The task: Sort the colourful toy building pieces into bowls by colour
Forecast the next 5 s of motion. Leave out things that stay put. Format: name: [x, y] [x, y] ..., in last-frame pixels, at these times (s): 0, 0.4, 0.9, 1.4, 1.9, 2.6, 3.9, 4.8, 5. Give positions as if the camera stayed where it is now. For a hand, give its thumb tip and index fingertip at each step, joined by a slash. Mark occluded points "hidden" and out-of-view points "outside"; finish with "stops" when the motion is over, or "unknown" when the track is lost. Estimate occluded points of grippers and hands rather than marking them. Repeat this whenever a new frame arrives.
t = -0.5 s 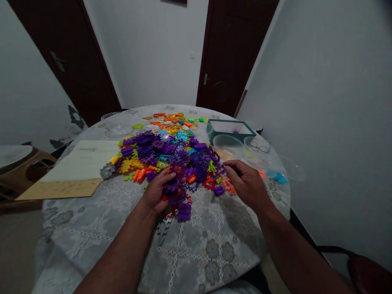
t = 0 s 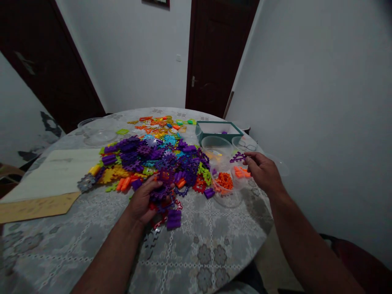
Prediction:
handful of purple and red pieces: [162, 190] [161, 190] [159, 190] [162, 192] [164, 193] [164, 195] [158, 195] stops
purple toothed frame piece: [238, 157] [226, 153] [216, 146] hidden hidden hidden hidden hidden hidden
purple toothed frame piece: hidden hidden hidden hidden [168, 178] [216, 127] hidden hidden hidden
orange toothed ring: hidden hidden hidden hidden hidden [169, 178] [245, 165] hidden hidden
right hand: [246, 157]/[243, 154] [232, 151]/[230, 150] [221, 143]/[220, 144] [216, 128]/[214, 124] [175, 173]/[167, 171] [220, 126]/[219, 122] [249, 157]/[246, 152] [179, 206]/[171, 202] [182, 202]/[174, 199]

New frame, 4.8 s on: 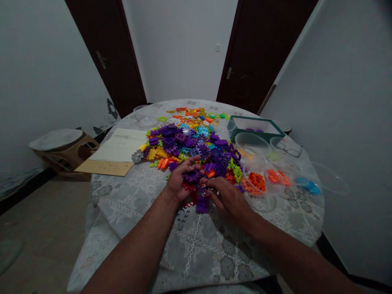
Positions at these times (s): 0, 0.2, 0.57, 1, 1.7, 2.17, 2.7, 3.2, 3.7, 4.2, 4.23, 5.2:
dark purple ring gear: [205, 187] [206, 181] [222, 174] [249, 159] [266, 167] [269, 170] [265, 158] [247, 129] hidden hidden hidden hidden
purple open toothed piece: hidden hidden hidden hidden hidden hidden hidden hidden hidden [217, 170] [219, 170] [249, 124]
solid purple gear: hidden hidden hidden hidden hidden hidden hidden [197, 169] [200, 169] [206, 167] [207, 167] [200, 165]
left hand: [195, 169]/[199, 158] [195, 170]/[199, 158] [194, 159]/[199, 162] [192, 168]/[199, 164] [194, 160]/[197, 160] [197, 161]/[199, 161] [193, 159]/[200, 163] [190, 157]/[200, 163] [194, 157]/[204, 167] [206, 169]/[207, 168] [206, 169]/[207, 168] [206, 172]/[202, 158]
right hand: [210, 192]/[203, 187] [214, 189]/[206, 185] [231, 180]/[228, 182] [255, 161]/[254, 163] [276, 173]/[274, 177] [277, 175]/[273, 179] [273, 162]/[270, 164] [248, 130]/[246, 128] [205, 172]/[198, 168] [214, 166]/[216, 166] [215, 166]/[217, 166] [250, 127]/[251, 122]

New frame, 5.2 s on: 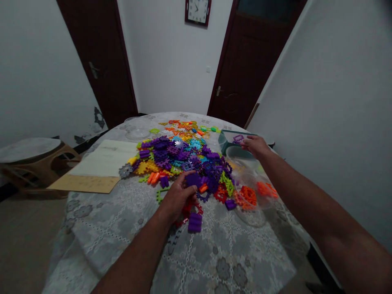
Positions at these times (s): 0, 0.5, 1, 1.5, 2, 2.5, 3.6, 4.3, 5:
handful of purple and red pieces: [191, 191] [195, 197] [187, 200] [187, 193] [188, 188] hidden hidden hidden hidden
solid purple gear: [193, 180] [199, 184] [215, 175] [233, 168] [237, 158] [235, 148] hidden hidden hidden
red ring gear: hidden hidden hidden hidden hidden [193, 182] [237, 148] [236, 143] [236, 143]
purple ribbed block: [195, 223] [195, 223] [195, 223] [195, 223] [195, 223] [195, 223] [195, 223] [191, 225] [198, 208]
left hand: [200, 188]/[195, 173] [205, 196]/[203, 174] [197, 186]/[195, 172] [185, 193]/[188, 171] [193, 183]/[192, 175] [194, 182]/[194, 178] [178, 172]/[180, 176] [172, 171]/[175, 174] [183, 174]/[178, 172]
right hand: [240, 142]/[240, 138] [208, 182]/[202, 177] [223, 176]/[220, 169] [240, 170]/[239, 166] [241, 157]/[241, 155] [235, 151]/[231, 149] [240, 148]/[240, 146] [193, 236]/[188, 219] [199, 214]/[193, 198]

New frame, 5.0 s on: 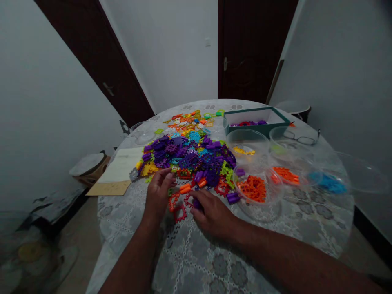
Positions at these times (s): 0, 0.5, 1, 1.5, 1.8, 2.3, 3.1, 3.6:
purple ribbed block: [197, 203] [198, 203] [198, 204] [200, 203] [201, 203] [200, 198] [198, 199] [202, 194]
lime green ring gear: hidden [166, 193] [173, 189] [180, 185] hidden hidden hidden hidden
red toothed square frame: [179, 214] [179, 214] [187, 199] [192, 198] hidden hidden hidden hidden
left hand: [171, 175]/[171, 171] [185, 239]/[170, 197] [192, 212]/[183, 183] [193, 204]/[189, 183] [193, 204]/[193, 188] [185, 199]/[192, 187] [188, 197]/[189, 192] [187, 192]/[186, 192]
right hand: [194, 211]/[187, 195] [195, 206]/[189, 194] [195, 208]/[189, 196] [202, 209]/[192, 194] [200, 208]/[191, 194] [199, 203]/[190, 191] [198, 202]/[188, 196] [202, 201]/[195, 185]

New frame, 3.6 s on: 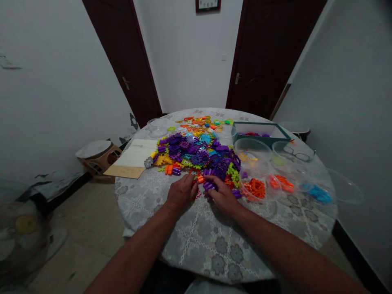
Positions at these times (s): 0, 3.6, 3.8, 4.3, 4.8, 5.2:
red ring gear: [250, 134] [253, 122] [254, 130] [249, 180] hidden hidden
right hand: [209, 192]/[204, 178] [257, 125]/[254, 125] [260, 135]/[256, 135] [262, 168]/[253, 165] unknown

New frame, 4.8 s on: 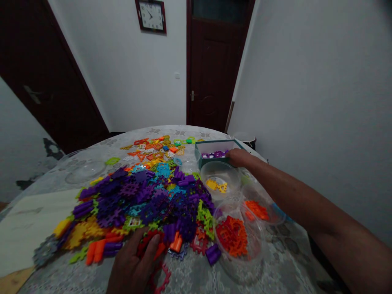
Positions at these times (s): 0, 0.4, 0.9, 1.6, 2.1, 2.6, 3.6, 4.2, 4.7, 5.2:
green cardboard box: [220, 149] [221, 147] [222, 149] [221, 154] [222, 154] [218, 159] [223, 158] stops
handful of red toothed pieces: [151, 244] [151, 244] [152, 244] [152, 244] [149, 241] [135, 241] [170, 261] [174, 253] [177, 248] [195, 261]
lime green ring gear: hidden hidden hidden hidden hidden hidden [187, 261] [291, 216] [275, 176] hidden
left hand: [157, 235]/[155, 237] [158, 235]/[156, 239] [158, 235]/[156, 239] [158, 234]/[157, 237] [159, 240]/[158, 240] [142, 233]/[144, 235] [177, 251]/[178, 249] [178, 243]/[179, 244] [182, 246]/[184, 236] [194, 274]/[196, 288]

